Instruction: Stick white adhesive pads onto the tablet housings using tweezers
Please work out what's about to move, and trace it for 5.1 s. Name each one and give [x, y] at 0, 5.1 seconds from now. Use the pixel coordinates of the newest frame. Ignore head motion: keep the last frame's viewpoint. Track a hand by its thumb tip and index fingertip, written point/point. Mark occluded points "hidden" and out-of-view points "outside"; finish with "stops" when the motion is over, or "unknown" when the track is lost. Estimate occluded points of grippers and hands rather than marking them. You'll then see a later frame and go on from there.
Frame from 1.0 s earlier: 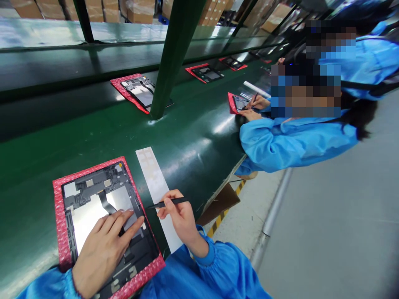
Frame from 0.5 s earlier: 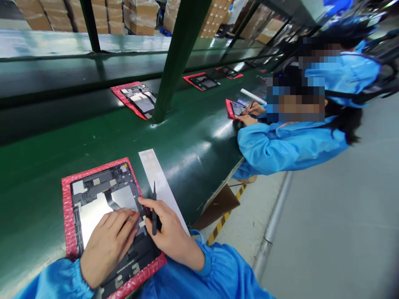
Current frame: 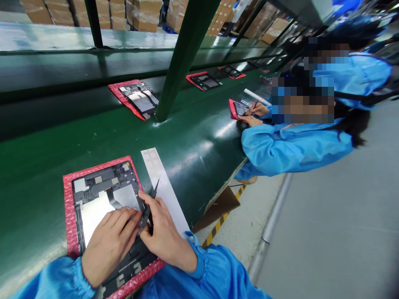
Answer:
black tweezers: [148, 208] [196, 179]
tablet housing on red bubble wrap: [112, 228] [1, 136]
tablet housing on red bubble wrap: [138, 97] [122, 215]
left hand: [136, 227]/[142, 213] [131, 208]/[135, 195]
right hand: [150, 227]/[137, 194] [191, 174]/[184, 174]

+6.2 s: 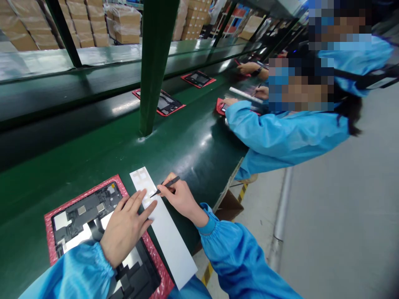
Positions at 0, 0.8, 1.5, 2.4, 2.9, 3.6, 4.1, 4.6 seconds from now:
black tweezers: [165, 186] [176, 198] [162, 228] [161, 228] [162, 228] stops
tablet housing on red bubble wrap: [103, 241] [103, 241] [104, 256] stops
small white adhesive pad: [152, 195] [150, 211] [138, 249] stops
left hand: [150, 216]/[157, 201] [141, 216]/[147, 199] [126, 258]/[130, 242] [124, 260]/[130, 243] [122, 268]/[139, 250] [121, 269]/[141, 251] [122, 266]/[140, 249] [121, 266]/[142, 247]
right hand: [157, 184]/[163, 187] [170, 194]/[175, 197] [151, 227]/[159, 230] [150, 227]/[158, 230] [150, 227]/[158, 231] [151, 228]/[158, 233] [152, 227]/[158, 234] [155, 226]/[160, 233]

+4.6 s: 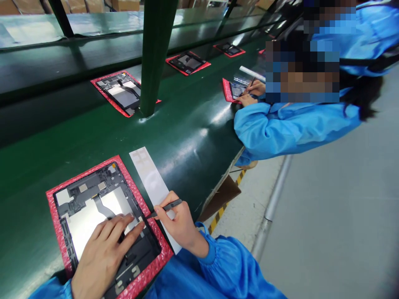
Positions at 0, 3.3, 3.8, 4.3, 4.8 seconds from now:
black tweezers: [165, 208] [179, 186] [178, 188] [183, 186] [189, 163]
tablet housing on red bubble wrap: [107, 231] outside outside stops
tablet housing on red bubble wrap: [122, 91] [122, 91] [80, 105] [100, 208] [99, 209]
left hand: [124, 237]/[144, 222] [27, 134]/[24, 136] [72, 114]/[69, 118] [75, 194]/[77, 189] unknown
right hand: [157, 204]/[162, 210] [174, 183]/[166, 180] [172, 185]/[165, 182] [176, 184]/[171, 182] [183, 158]/[180, 163]

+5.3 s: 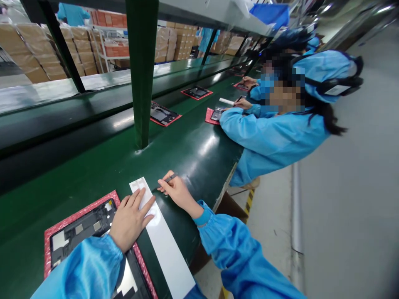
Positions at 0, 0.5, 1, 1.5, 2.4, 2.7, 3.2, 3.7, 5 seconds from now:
black tweezers: [165, 182] [163, 184] [166, 182] [163, 247] [156, 247] [157, 248] [157, 247] [159, 239] [135, 250]
tablet housing on red bubble wrap: [94, 245] [94, 245] [94, 245] [97, 279] [97, 280] [97, 280] [97, 279] [97, 279] [93, 283]
small white adhesive pad: hidden hidden [152, 195] [137, 272] [131, 270] [132, 269] stops
left hand: [150, 214]/[155, 198] [152, 214]/[155, 197] [151, 213]/[156, 197] [112, 267]/[120, 250] [114, 284]/[126, 268] [114, 284]/[126, 267] [111, 287]/[130, 267] [108, 284]/[135, 268] [118, 282]/[126, 263]
right hand: [158, 181]/[163, 184] [157, 184]/[161, 186] [159, 178]/[164, 182] [153, 240]/[162, 245] [144, 245]/[153, 250] [145, 245]/[152, 251] [145, 245]/[152, 252] [152, 235]/[157, 243] [138, 276]/[121, 236]

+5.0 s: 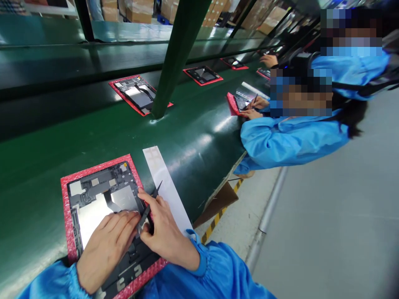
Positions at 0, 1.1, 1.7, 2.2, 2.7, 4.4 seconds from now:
black tweezers: [150, 208] [160, 211] [161, 209] [180, 201] [192, 184] [189, 170]
tablet housing on red bubble wrap: [110, 228] [117, 232] [120, 231] [58, 162] [1, 142] outside
tablet housing on red bubble wrap: [138, 94] [138, 94] [138, 94] [138, 94] [138, 94] [123, 218]
left hand: [133, 230]/[140, 217] [118, 231]/[144, 221] unknown
right hand: [151, 228]/[137, 195] [157, 223]/[145, 207] [157, 220]/[146, 206] [173, 197]/[163, 193] [187, 180]/[176, 174] [184, 163]/[183, 169]

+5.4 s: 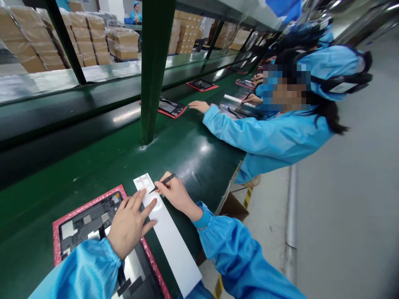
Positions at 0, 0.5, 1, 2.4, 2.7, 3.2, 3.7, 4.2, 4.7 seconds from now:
black tweezers: [162, 183] [162, 183] [175, 234] [164, 240] [164, 240] [163, 241] [164, 241] [164, 242] [167, 235]
tablet housing on red bubble wrap: [106, 249] [106, 249] [108, 272] [108, 272] [108, 272] [107, 271] stops
small white adhesive pad: hidden [149, 192] [151, 255] [140, 261] stops
left hand: [154, 220]/[157, 200] [153, 220]/[157, 200] [127, 240]/[133, 224] [127, 272]/[132, 254] [127, 272]/[132, 254] [124, 278]/[140, 260] [123, 280]/[143, 261] [121, 277]/[143, 259] [126, 284]/[145, 267]
right hand: [156, 182]/[160, 185] [156, 181]/[161, 184] [166, 227]/[174, 231] [152, 238]/[159, 245] [152, 238]/[159, 245] [152, 238]/[158, 246] [152, 238]/[158, 248] [155, 235]/[160, 244] [160, 233]/[152, 232]

